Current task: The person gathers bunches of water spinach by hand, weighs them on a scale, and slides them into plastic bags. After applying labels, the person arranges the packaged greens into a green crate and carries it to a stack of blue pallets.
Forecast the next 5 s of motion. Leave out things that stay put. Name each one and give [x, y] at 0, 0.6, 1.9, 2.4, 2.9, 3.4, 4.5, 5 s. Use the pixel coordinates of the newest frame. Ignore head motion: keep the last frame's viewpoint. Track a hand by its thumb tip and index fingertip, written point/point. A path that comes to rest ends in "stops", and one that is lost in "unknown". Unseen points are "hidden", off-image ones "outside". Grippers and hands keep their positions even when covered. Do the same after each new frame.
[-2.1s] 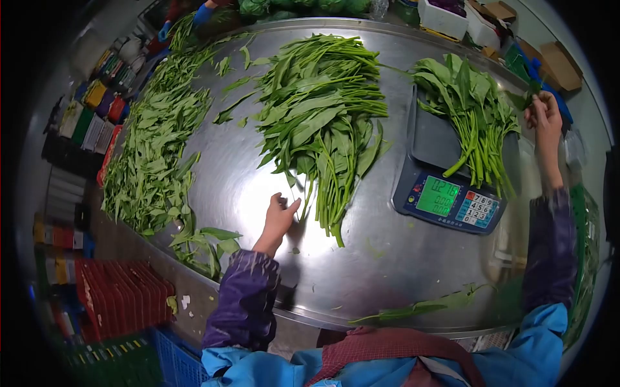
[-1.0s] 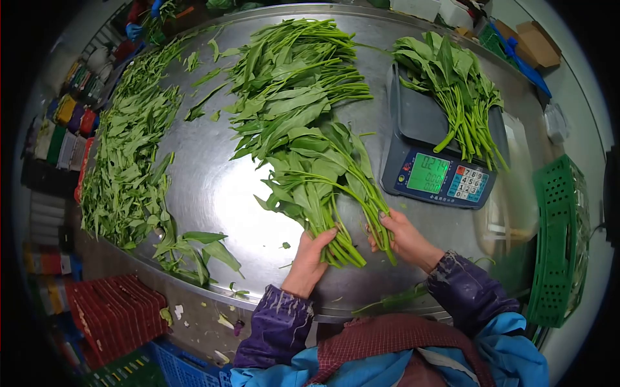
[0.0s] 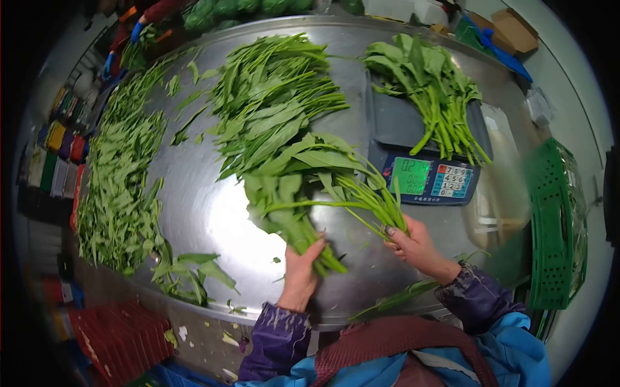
large bunch of water spinach: [429, 92] [429, 92] [429, 92] [429, 92] [429, 92] [429, 92] [495, 203] [497, 209]
small bunch of water spinach: [289, 221] [269, 213] [247, 204] [259, 213] [255, 207] stops
handful of water spinach stalks: [349, 179] [453, 96] [481, 108] hidden hidden hidden hidden hidden
translucent tan wrapping sheet: [496, 193] [496, 193] [496, 193] [496, 193] [512, 186] [519, 223] stops
left hand: [322, 243]/[312, 231] [309, 243]/[304, 237] [290, 244]/[271, 229] [286, 253]/[242, 249] [408, 170]/[370, 136] [423, 91]/[403, 106] [499, 235]/[493, 222] [480, 244]/[471, 231]
right hand: [386, 229]/[379, 226] [456, 125]/[459, 128] [417, 194]/[421, 182] [490, 138]/[488, 120] [491, 232]/[496, 212] [486, 117]/[475, 122] [503, 235]/[501, 221] [521, 231]/[524, 220]

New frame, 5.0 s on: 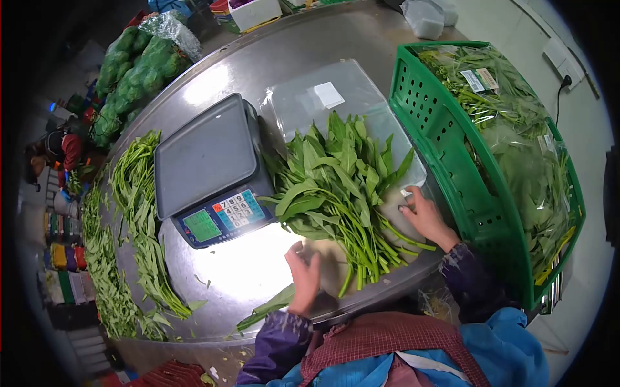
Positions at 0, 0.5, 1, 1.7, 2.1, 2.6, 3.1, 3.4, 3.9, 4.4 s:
large bunch of water spinach: [344, 198] [347, 209] [372, 276] [381, 320] [355, 303] [344, 302] [346, 299] [356, 295] [418, 281] [408, 270]
translucent tan wrapping sheet: [354, 247] [343, 254] [327, 301] [343, 297] [335, 281] [331, 288] [340, 293] [343, 293] [409, 275] [396, 258]
clear labelled plastic bag: [337, 121] [337, 121] [337, 121] [337, 121] [337, 121] [337, 121] [337, 121] [337, 121] [347, 139] [336, 146]
left hand: [317, 256]/[301, 244] [300, 216]/[301, 208] [320, 246]/[331, 239] [356, 313]/[375, 314] [360, 331]/[375, 310] [315, 333]/[323, 318] [322, 294]/[318, 280] [318, 265]/[317, 262] [356, 197]/[355, 189] [346, 177]/[345, 173]
right hand: [407, 207]/[406, 190] [378, 263]/[380, 255] [319, 349]/[339, 340] [366, 242]/[368, 247] [370, 273]/[371, 283] [367, 332]/[362, 280] [366, 329]/[356, 284] [377, 326]/[370, 279] [425, 321]/[443, 276] [415, 303]/[432, 257]

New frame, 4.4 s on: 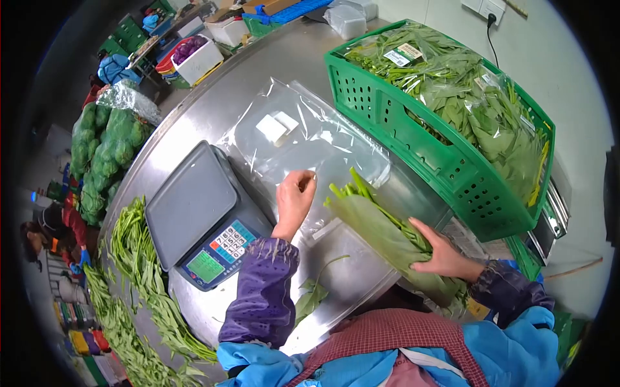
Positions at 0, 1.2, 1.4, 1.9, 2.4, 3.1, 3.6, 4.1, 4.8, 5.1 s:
large bunch of water spinach: [397, 240] [339, 259] [337, 257] [333, 257] [282, 182] [298, 235] [303, 238] [294, 223] [320, 216] [324, 217]
translucent tan wrapping sheet: [383, 234] [333, 221] [336, 219] [335, 222] [333, 230] [330, 242] [310, 42] [294, 84] stops
clear labelled plastic bag: [300, 160] [326, 225] [325, 229] [333, 252] [274, 190] [302, 240] [303, 226] [291, 214] [324, 222] [326, 225]
left hand: [313, 179]/[311, 176] [300, 273]/[279, 257] [297, 279]/[277, 266] [308, 325]/[299, 307] [107, 252]/[96, 212] [278, 259]/[282, 239] [270, 255]/[275, 238] [150, 206]/[167, 191] [316, 298]/[311, 286] [314, 306]/[322, 307]
right hand: [416, 267]/[413, 220] [366, 264]/[365, 236] [399, 249]/[392, 241] [402, 298]/[406, 295] [439, 111]/[420, 137] [338, 268]/[280, 223] unknown

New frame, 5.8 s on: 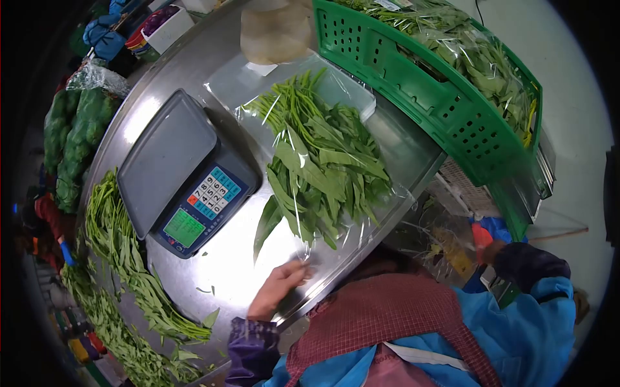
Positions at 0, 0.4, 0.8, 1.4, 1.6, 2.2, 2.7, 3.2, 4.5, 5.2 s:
large bunch of water spinach: [320, 160] [321, 153] [324, 166] [291, 115] [321, 181] [323, 179] [319, 181] [345, 155] [465, 56] hidden
clear labelled plastic bag: [322, 166] [323, 157] [324, 166] [292, 115] [321, 181] [323, 179] [319, 181] [345, 155] [465, 56] hidden
single spinach leaf with stem: [267, 223] [267, 223] [267, 223] [267, 223] [267, 223] [267, 223] [267, 223] [267, 223] [282, 226] [274, 231]
left hand: [302, 267]/[307, 259] [301, 247]/[312, 230] [280, 225]/[285, 234] [175, 200]/[199, 182] [239, 203]/[243, 194] [309, 228]/[294, 217] [295, 221]/[275, 211] [322, 210]/[307, 193] [324, 191]/[319, 178] [307, 214]/[300, 207]
right hand: [469, 249]/[468, 242] [402, 194]/[392, 189] [386, 177]/[392, 182] [444, 84]/[414, 95] [389, 113]/[382, 115] [358, 199]/[357, 187] [349, 168]/[354, 165] [404, 152]/[387, 144] [491, 26]/[497, 19] [280, 19]/[265, 10]

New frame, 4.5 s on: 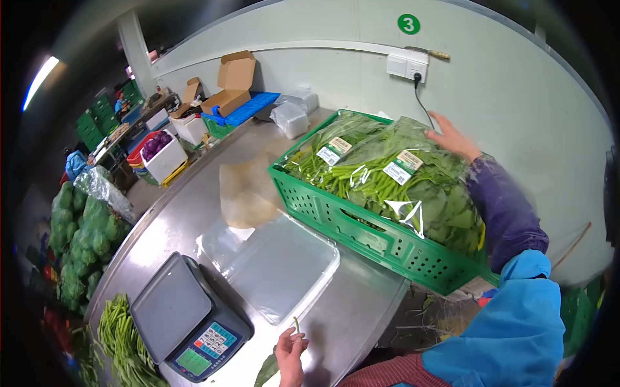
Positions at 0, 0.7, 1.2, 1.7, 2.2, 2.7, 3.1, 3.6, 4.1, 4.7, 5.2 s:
translucent tan wrapping sheet: [249, 192] [245, 192] [239, 182] [245, 304] stops
thick bunch of water spinach: hidden hidden [133, 354] [133, 354] [133, 354] [133, 354] [133, 356] [123, 361] [111, 378] outside outside
left hand: [298, 340]/[295, 330] [289, 356]/[284, 351] outside outside outside outside outside outside outside outside outside
right hand: [424, 139]/[430, 122] [245, 196]/[232, 186] [236, 215]/[236, 213] [228, 385]/[222, 377] outside [131, 348]/[117, 343] [133, 336]/[120, 330] [119, 342]/[111, 339] outside/[130, 386] outside outside

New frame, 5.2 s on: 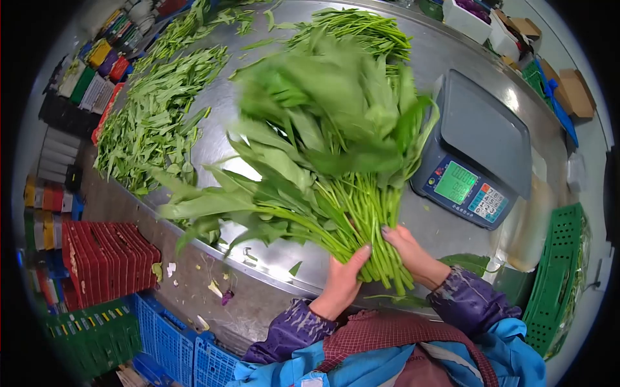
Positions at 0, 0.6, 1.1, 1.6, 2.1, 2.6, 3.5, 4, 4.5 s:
small bunch of water spinach: [286, 218] [308, 219] [304, 223] [296, 225] [300, 224] [297, 221] [295, 225] [296, 221] [303, 221]
thick bunch of water spinach: [349, 164] [360, 181] [360, 185] [360, 186] [358, 186] [357, 183] stops
left hand: [368, 247]/[363, 228] [370, 250]/[375, 240] [374, 250]/[379, 240] [374, 251]/[374, 240] [372, 255]/[373, 245] [372, 251]/[371, 243] [379, 252]/[375, 242] [378, 253]/[373, 241] [371, 253]/[372, 240]
right hand: [381, 232]/[369, 230] [395, 216]/[401, 205] [396, 219]/[393, 220] [349, 234]/[356, 225] [330, 295]/[328, 282] [350, 255]/[356, 246] [346, 235]/[353, 227] [350, 241]/[353, 237] [362, 242]/[362, 217]

